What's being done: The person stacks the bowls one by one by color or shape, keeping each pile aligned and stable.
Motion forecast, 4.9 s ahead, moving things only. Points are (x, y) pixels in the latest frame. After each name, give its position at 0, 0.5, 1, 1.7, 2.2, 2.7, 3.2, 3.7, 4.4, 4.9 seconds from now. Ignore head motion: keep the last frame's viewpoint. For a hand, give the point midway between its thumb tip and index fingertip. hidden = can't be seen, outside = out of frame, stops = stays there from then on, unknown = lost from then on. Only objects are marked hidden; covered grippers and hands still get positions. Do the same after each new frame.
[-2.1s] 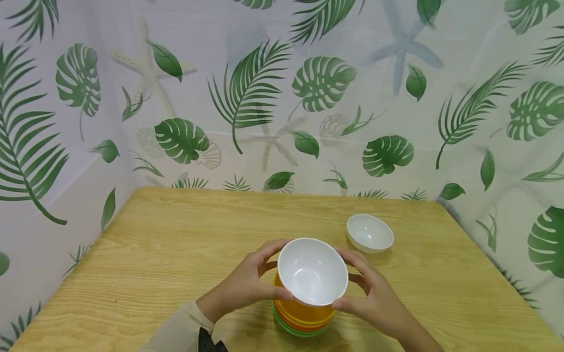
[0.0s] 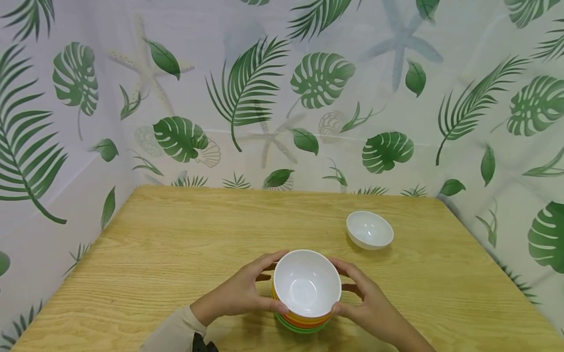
white bowl: (369, 230) (369, 230) (369, 230) (369, 230) (369, 230) (370, 230) (370, 230) (367, 232) (355, 232) (345, 230)
left hand: (299, 267) (299, 261) (303, 226) (311, 200) (301, 194) (302, 202) (302, 200) (301, 202) (300, 204) (306, 207)
right hand: (333, 270) (341, 260) (346, 257) (377, 236) (395, 235) (391, 235) (388, 234) (383, 235) (373, 235) (363, 234)

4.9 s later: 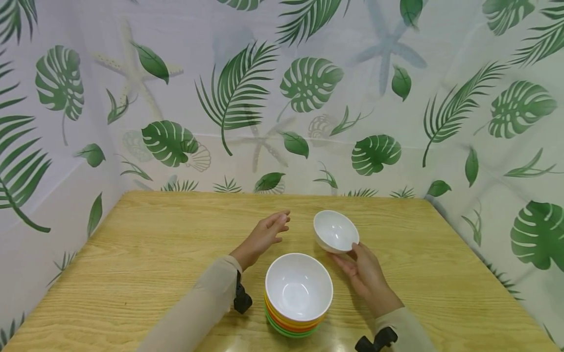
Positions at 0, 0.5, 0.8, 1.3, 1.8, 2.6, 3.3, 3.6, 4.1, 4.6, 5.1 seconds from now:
white bowl: (336, 232) (322, 233) (313, 235) (307, 238) (306, 237) (301, 229) (306, 225) (306, 223) (305, 224) (304, 230) (304, 242)
left hand: (297, 210) (300, 211) (301, 213) (299, 215) (298, 214) (290, 209) (296, 214) (296, 213) (293, 211) (294, 218) (292, 226)
right hand: (354, 236) (343, 234) (337, 235) (331, 237) (331, 235) (324, 230) (332, 226) (331, 224) (330, 223) (329, 228) (329, 235)

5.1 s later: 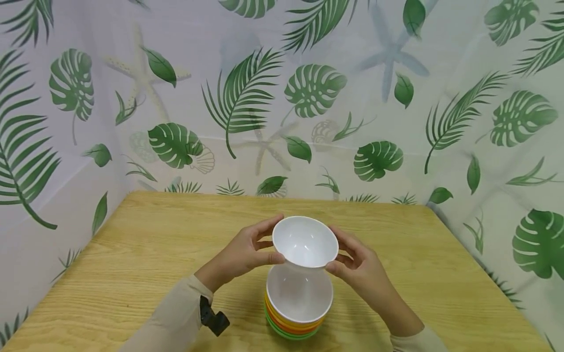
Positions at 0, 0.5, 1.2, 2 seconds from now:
white bowl: (305, 244) (303, 260) (301, 276) (300, 286)
left hand: (294, 229) (294, 243) (293, 258) (292, 269)
right hand: (330, 239) (329, 252) (328, 269) (327, 277)

